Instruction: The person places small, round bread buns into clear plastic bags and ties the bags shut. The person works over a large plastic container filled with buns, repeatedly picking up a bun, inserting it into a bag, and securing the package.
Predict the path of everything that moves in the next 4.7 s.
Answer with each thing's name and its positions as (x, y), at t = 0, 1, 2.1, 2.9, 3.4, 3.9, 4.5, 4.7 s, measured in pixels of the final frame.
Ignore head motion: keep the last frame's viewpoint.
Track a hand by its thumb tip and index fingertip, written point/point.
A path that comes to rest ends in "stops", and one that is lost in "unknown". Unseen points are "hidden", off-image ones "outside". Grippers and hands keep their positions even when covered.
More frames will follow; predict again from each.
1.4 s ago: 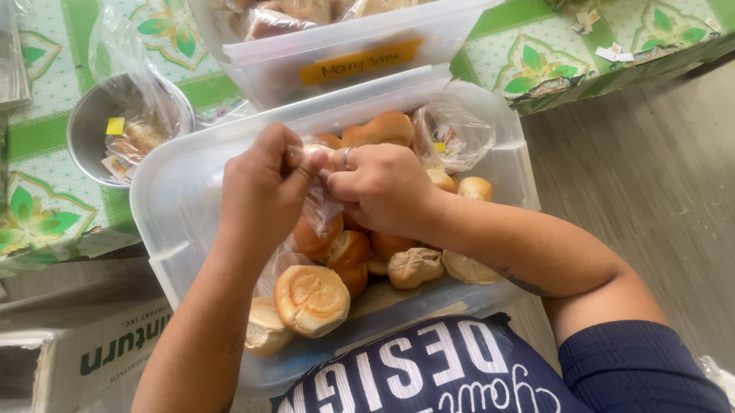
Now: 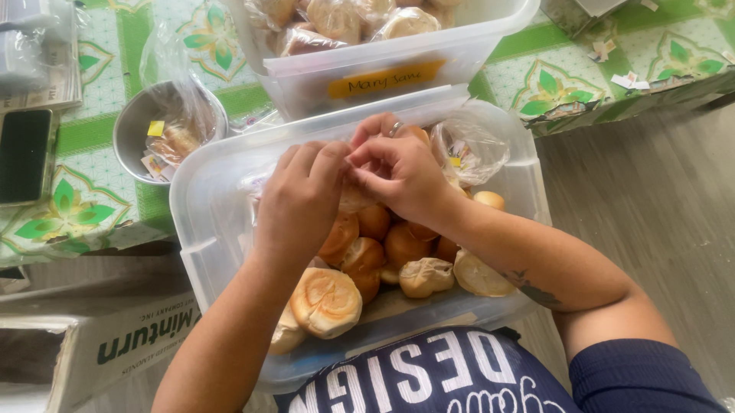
bun wrapped in a clear plastic bag: (354, 188) (348, 185) (365, 196) (358, 205) (346, 183) (348, 207) hidden hidden
left hand: (338, 172)/(345, 151) (337, 170)/(336, 167) (352, 184)/(349, 182) (338, 178)/(341, 162) (333, 169)/(334, 170) (323, 164)/(316, 164) (368, 226)/(339, 221) (351, 185)/(333, 191)
right hand: (352, 171)/(353, 169) (351, 195)/(346, 186) (366, 171)/(362, 162) (351, 181)/(354, 173) (346, 177)/(341, 164) (366, 171)/(367, 167) (458, 61)/(469, 67) (393, 173)/(410, 171)

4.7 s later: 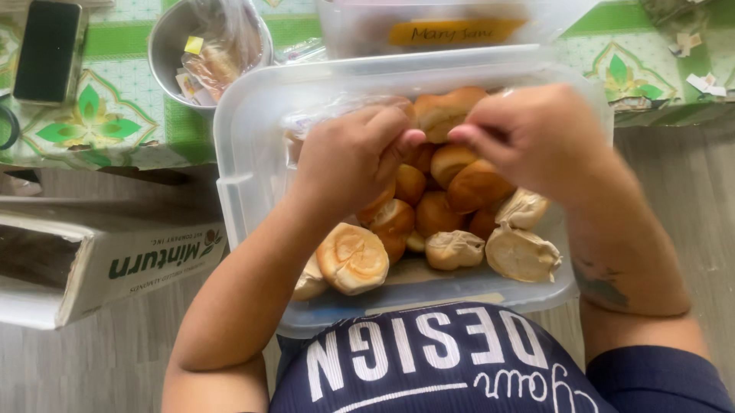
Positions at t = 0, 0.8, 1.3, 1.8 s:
empty clear plastic bag: hidden (342, 215) (412, 135) (418, 163)
left hand: (421, 135)/(396, 139) (367, 148)/(366, 143) (402, 126)/(381, 58) (396, 136)/(413, 57)
right hand: (461, 131)/(478, 132) (374, 217)/(362, 206) (461, 70)/(445, 95) (434, 149)/(432, 153)

